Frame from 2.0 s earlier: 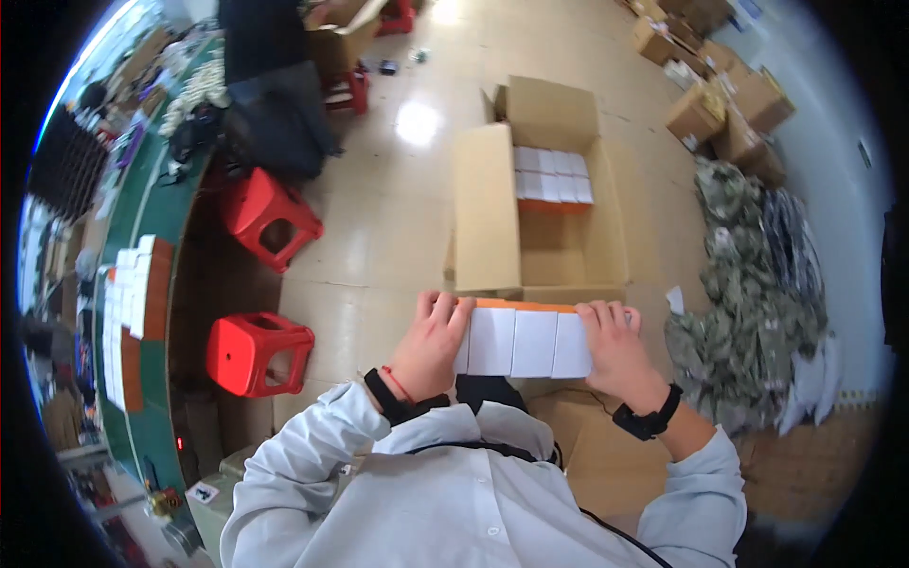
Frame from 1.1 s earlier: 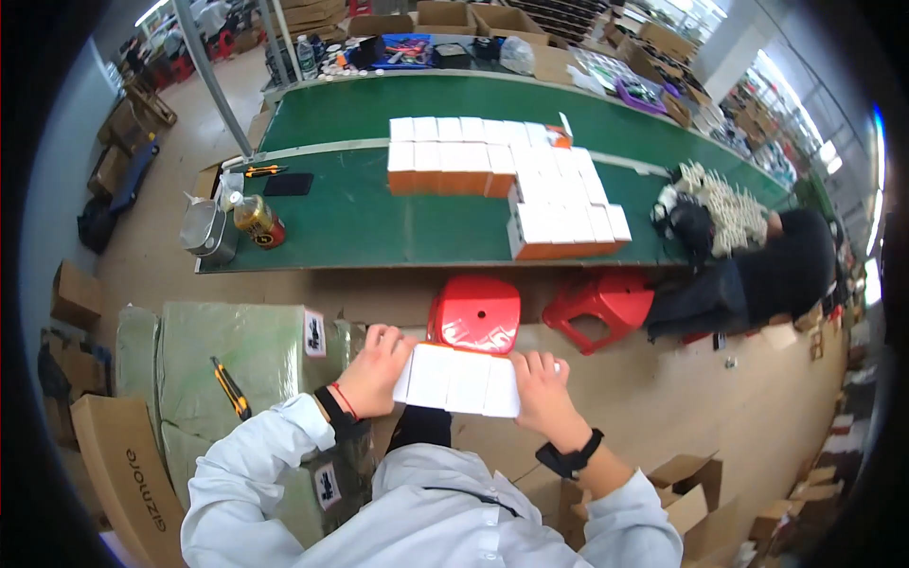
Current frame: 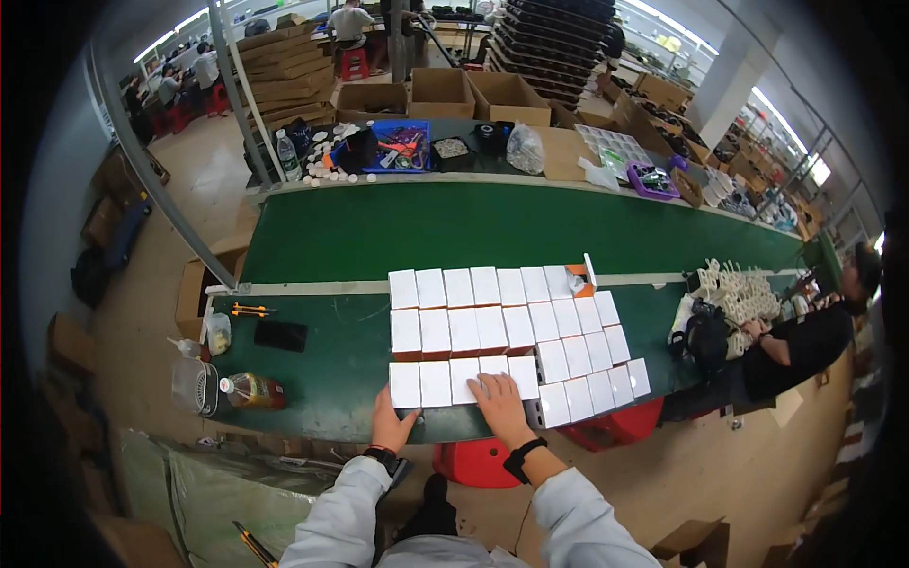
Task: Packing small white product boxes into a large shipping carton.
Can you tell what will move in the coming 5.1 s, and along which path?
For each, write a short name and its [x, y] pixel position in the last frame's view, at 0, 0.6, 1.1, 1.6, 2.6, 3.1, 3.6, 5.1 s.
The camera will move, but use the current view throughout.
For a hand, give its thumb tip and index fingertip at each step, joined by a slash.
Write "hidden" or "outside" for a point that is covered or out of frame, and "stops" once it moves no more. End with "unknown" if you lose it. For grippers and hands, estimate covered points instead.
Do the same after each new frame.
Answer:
left hand: [418, 414]/[391, 382] [421, 405]/[391, 379] [425, 400]/[395, 377] [429, 399]/[393, 375] [400, 403]/[373, 385] outside/[508, 554] outside outside
right hand: [481, 400]/[473, 380] [499, 414]/[502, 404] [515, 405]/[516, 399] [499, 468]/[498, 454] outside outside outside outside

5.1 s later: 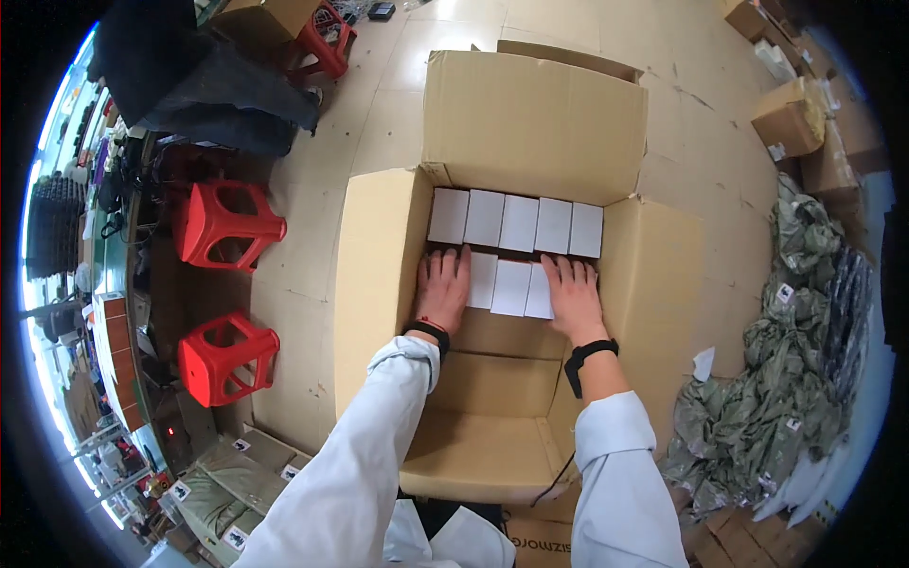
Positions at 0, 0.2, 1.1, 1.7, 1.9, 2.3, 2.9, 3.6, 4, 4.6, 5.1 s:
row of five white boxes: [510, 288] [510, 287] [405, 545] [225, 543] [192, 535] [146, 492] [121, 438] [130, 407] [126, 407] [125, 406] [119, 400]
left hand: [450, 291]/[463, 249] [450, 281]/[462, 247] [349, 494]/[339, 468] [228, 532]/[210, 516] [214, 532]/[196, 513] [177, 501]/[159, 480] [145, 451]/[131, 441] [152, 424]/[154, 422] [148, 424]/[152, 420] [146, 421]/[151, 417] [162, 435]/[168, 431]
right hand: [557, 312]/[547, 257] [556, 313]/[546, 257] [538, 533]/[511, 509] [269, 545]/[225, 520] [232, 529]/[200, 507] [186, 487]/[163, 467] [124, 408]/[115, 410] [140, 406]/[125, 389] [135, 369]/[143, 349] [134, 347]/[149, 331] [263, 405]/[274, 398]

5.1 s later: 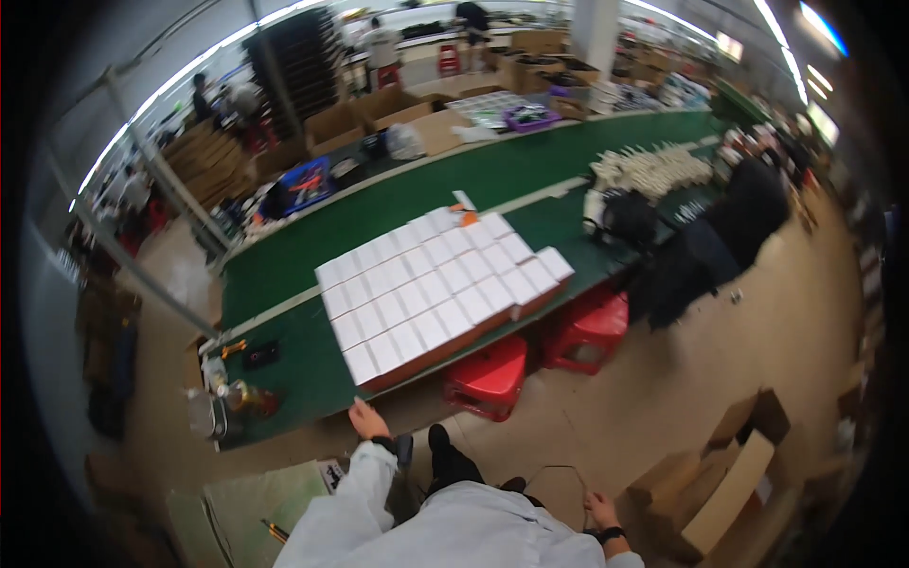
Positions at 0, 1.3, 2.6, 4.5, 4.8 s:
small white product box: hidden hidden [765, 453] [800, 460] [783, 458]
small white product box: [756, 460] [756, 460] [746, 465] [778, 478] [789, 516]
small white product box: [762, 467] [762, 467] [754, 472] [786, 484] [794, 523]
small white product box: [766, 473] [766, 473] [754, 484] [779, 499] [781, 547]
small white product box: [769, 479] [769, 479] [761, 490] [787, 505] [778, 496]
left hand: [353, 397]/[365, 402] [738, 454]/[743, 445] [732, 463]/[749, 451] [764, 475]/[780, 464] [766, 514]/[787, 502]
right hand: [587, 493]/[587, 492] [734, 520]/[740, 513] [751, 488]/[756, 473] [770, 513]/[783, 493] [765, 565]/[786, 539]

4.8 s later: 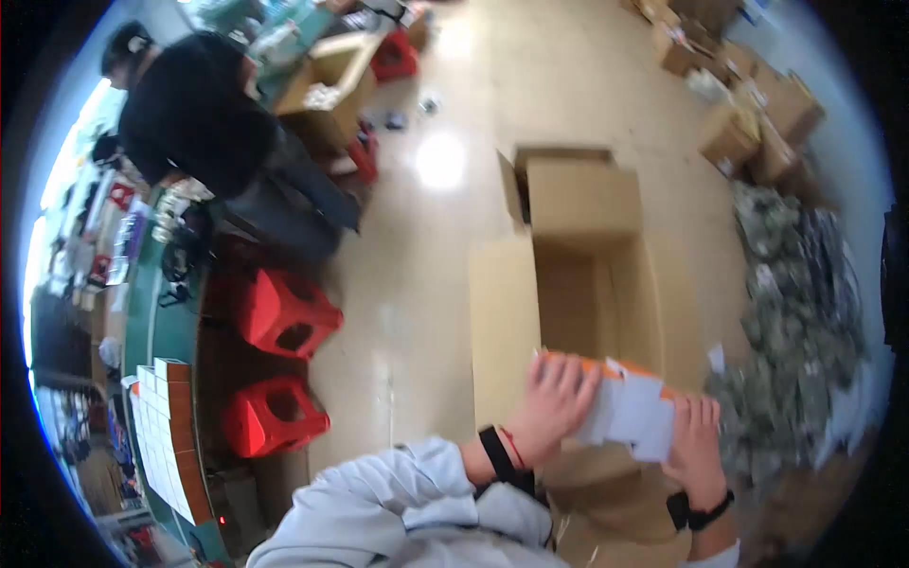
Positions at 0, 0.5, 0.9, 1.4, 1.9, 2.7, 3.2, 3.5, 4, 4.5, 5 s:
small white product box: [440, 350] [286, 451] [207, 495] [150, 497] [163, 479] [146, 485] stops
small white product box: [596, 406] [346, 537] [214, 481] [143, 470] [156, 456] [131, 462] stops
small white product box: [632, 406] [368, 549] [206, 470] [129, 451] [144, 442] [127, 445] stops
small white product box: [658, 429] [417, 562] [230, 467] [136, 429] [148, 423] [123, 378] [155, 371] stops
small white product box: [578, 330] [366, 426] [219, 463] [123, 411] [136, 407] [114, 362] [147, 355] [159, 350] [149, 361] [136, 370] [132, 368]
left hand: [553, 404]/[588, 359] [342, 524]/[345, 501] [218, 497]/[190, 464] [156, 485]/[135, 469] [160, 462]/[144, 458] [156, 452]/[135, 451] stops
right hand: [667, 442]/[671, 390] [461, 564]/[436, 538] [257, 460]/[218, 437] [142, 411]/[125, 419] [157, 414]/[141, 415] [128, 379]/[108, 370] [161, 361]/[138, 365] [167, 348]/[149, 349] [146, 368]/[145, 363] [133, 375]/[125, 365] [159, 462]/[138, 459]

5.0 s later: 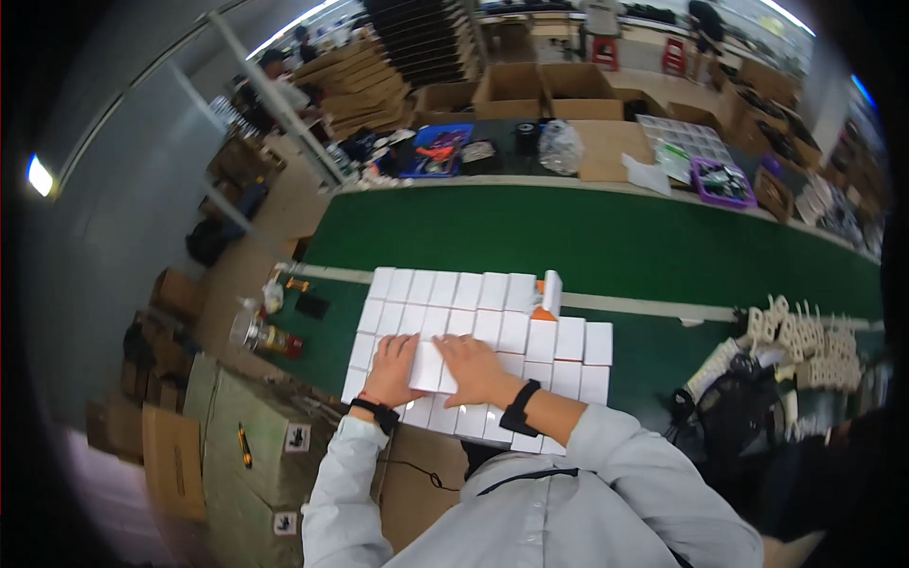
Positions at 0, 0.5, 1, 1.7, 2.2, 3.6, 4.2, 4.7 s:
small white product box: [393, 362] [401, 360] [399, 365] [399, 368] [398, 370] [464, 281] [430, 331] [431, 329]
small white product box: [426, 365] [434, 368] [437, 369] [437, 368] [438, 367] [497, 294] [599, 292] [572, 302]
small white product box: [454, 369] [516, 364] [570, 289] [571, 295] hidden [551, 296] stops
open white box with orange flaps: [545, 297] [545, 297] [545, 297] [545, 297] [546, 296] [513, 367] stops
right hand: [447, 402]/[437, 339] [505, 376]/[501, 317] [566, 307]/[554, 261] [560, 302]/[583, 273] [543, 297]/[552, 296] [500, 325]/[491, 245] [592, 316]/[614, 266] [572, 308]/[579, 306]

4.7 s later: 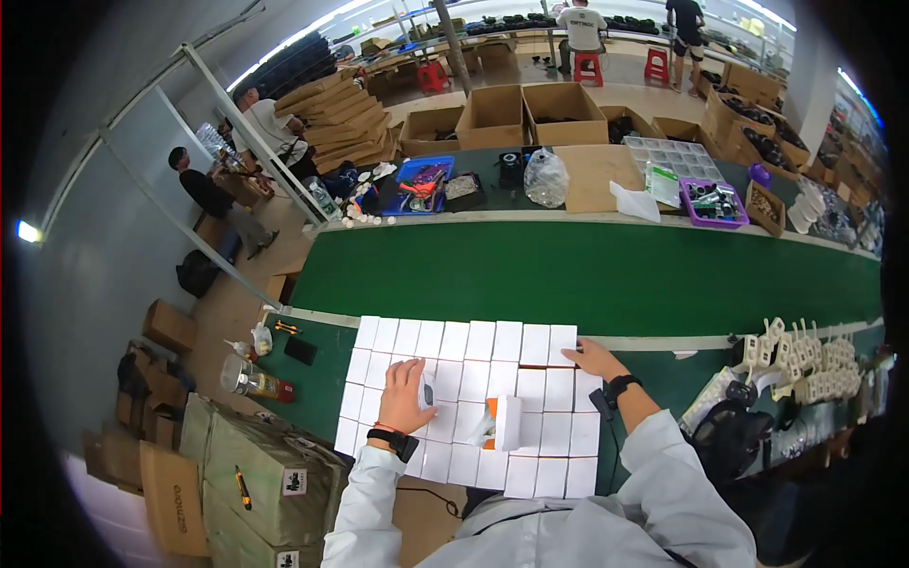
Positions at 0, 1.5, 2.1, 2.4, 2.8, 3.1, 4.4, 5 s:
small white product box: [418, 389] [589, 342] [586, 351] [586, 351] [586, 351] [586, 351] hidden hidden
left hand: [433, 410]/[422, 362] [431, 473]/[407, 444] [485, 479]/[463, 447] [491, 505]/[481, 470] [509, 494]/[505, 475] [509, 466]/[503, 444] outside outside
right hand: [562, 352]/[570, 347] [579, 355]/[592, 317] [632, 391]/[632, 384] [571, 506]/[605, 459] [557, 499]/[592, 459] [543, 510]/[587, 513] outside unknown

